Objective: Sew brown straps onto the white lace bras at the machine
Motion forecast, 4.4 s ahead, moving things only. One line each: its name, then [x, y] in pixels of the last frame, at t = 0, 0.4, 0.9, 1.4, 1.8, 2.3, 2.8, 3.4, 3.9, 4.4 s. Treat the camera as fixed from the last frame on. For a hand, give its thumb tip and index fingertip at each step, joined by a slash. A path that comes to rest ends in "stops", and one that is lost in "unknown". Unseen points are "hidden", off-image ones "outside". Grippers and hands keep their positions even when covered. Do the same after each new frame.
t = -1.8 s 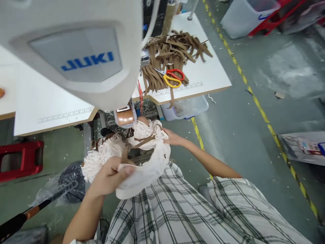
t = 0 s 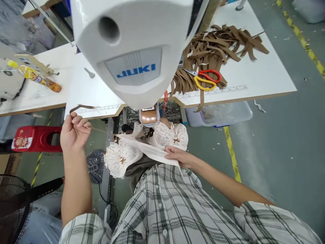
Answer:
white lace bra with brown straps: [150, 150] [157, 152] [163, 148] [158, 142] [156, 137] [157, 142] [148, 144] [149, 141] [151, 137] [154, 139]
left hand: [69, 113]/[77, 120] [71, 117]/[79, 124] [152, 140]/[150, 147] [160, 145]/[165, 144] [157, 138]/[157, 136] [163, 153]/[161, 158] [155, 141]/[155, 149] [154, 138]/[152, 143] [159, 142]/[158, 140] [162, 146]/[160, 145]
right hand: [164, 155]/[169, 153] [176, 152]/[178, 151] [153, 141]/[152, 142] [164, 131]/[164, 132] [160, 141]/[161, 138] [165, 152]/[167, 153] [157, 145]/[156, 145] [161, 140]/[159, 141] [161, 141]/[160, 144] [163, 146]/[165, 150]

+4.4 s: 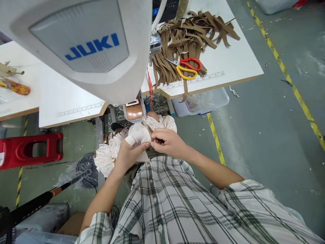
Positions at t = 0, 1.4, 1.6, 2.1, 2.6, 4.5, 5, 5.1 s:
white lace bra with brown straps: [142, 136] [142, 133] [142, 133] [130, 130] [136, 122] [137, 122] stops
left hand: [151, 143]/[149, 141] [150, 135]/[145, 140] [147, 135]/[145, 135] [115, 156]/[108, 119] [134, 134]/[136, 120] [142, 124]/[133, 112] stops
right hand: [152, 142]/[154, 146] [151, 137]/[152, 140] [152, 137]/[156, 141] [141, 121]/[146, 120] [139, 113]/[148, 111] unknown

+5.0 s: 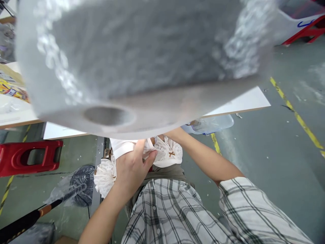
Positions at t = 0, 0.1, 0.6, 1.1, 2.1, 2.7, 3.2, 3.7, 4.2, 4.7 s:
white lace bra with brown straps: [151, 149] [151, 148] [154, 146] [152, 148] [162, 160] [156, 160] [170, 159] [169, 160] [161, 164] [157, 164]
red and yellow scissors: [196, 94] [196, 94] [196, 94] [196, 94] [196, 94] [196, 94] [194, 91] [212, 106] [177, 172] [179, 177]
left hand: [153, 150]/[143, 137] [153, 150]/[143, 136] [154, 151]/[144, 134] [154, 154]/[141, 134] [160, 159]/[158, 172] [155, 163]/[158, 167] [150, 158]/[147, 167] [151, 158]/[152, 162] [150, 159]/[152, 168] [143, 158]/[147, 164]

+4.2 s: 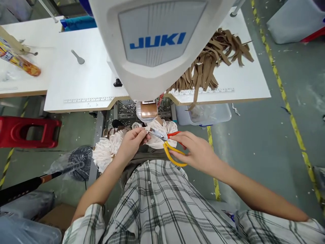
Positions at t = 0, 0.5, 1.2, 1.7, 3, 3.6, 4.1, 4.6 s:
white lace bra with brown straps: [157, 136] [154, 135] [149, 136] [155, 134] [147, 120] stops
red and yellow scissors: [171, 146] [173, 149] [166, 143] [210, 70] stops
left hand: [148, 130]/[149, 139] [142, 129]/[144, 135] [138, 130]/[139, 137] [143, 129]/[143, 138] [153, 135]/[148, 116] [151, 130]/[145, 110] stops
right hand: [171, 149]/[168, 139] [173, 156]/[169, 142] [167, 146]/[162, 138] [173, 115]/[172, 105] unknown

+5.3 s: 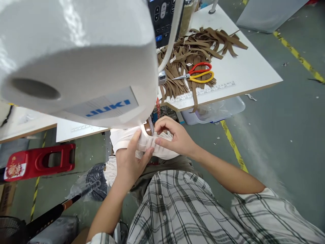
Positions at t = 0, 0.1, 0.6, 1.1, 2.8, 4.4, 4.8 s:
white lace bra with brown straps: [146, 142] [145, 142] [145, 142] [149, 149] [195, 162] [166, 141] [166, 141]
white lace bra with brown straps: hidden hidden hidden hidden hidden [118, 182] [255, 225]
left hand: [150, 148]/[139, 131] [150, 147]/[138, 131] [149, 145]/[137, 130] [171, 172]/[150, 150] [149, 148]/[149, 141] [128, 204]/[126, 202] [184, 197]/[178, 195]
right hand: [153, 141]/[156, 133] [154, 141]/[156, 134] [155, 142]/[157, 135] [158, 148]/[157, 147] [258, 165]/[235, 153] [132, 219]/[134, 210] [242, 192]/[222, 190]

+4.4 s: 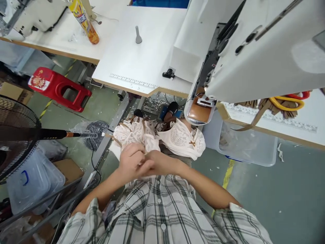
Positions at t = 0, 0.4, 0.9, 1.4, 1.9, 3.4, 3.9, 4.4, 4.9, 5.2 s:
white lace bra with brown straps: [140, 139] outside [192, 170] [199, 180] [213, 172] [201, 158] [193, 158] [197, 163] [200, 155] [203, 154]
left hand: [148, 159]/[143, 157] [242, 184]/[228, 179] [200, 140]/[194, 144] [206, 167]/[194, 163] [208, 167]/[194, 166] [203, 150]/[197, 153] [196, 148]/[196, 150] [193, 147]/[193, 149] [200, 141]/[198, 143] [202, 138]/[200, 139]
right hand: [138, 172]/[140, 167] [307, 215]/[266, 201] [196, 161]/[187, 162] [216, 168]/[202, 159] [240, 156]/[227, 154] [202, 153]/[201, 157] [203, 157]/[199, 157] [200, 156]/[195, 160] [206, 150]/[200, 151] [208, 144]/[201, 142]

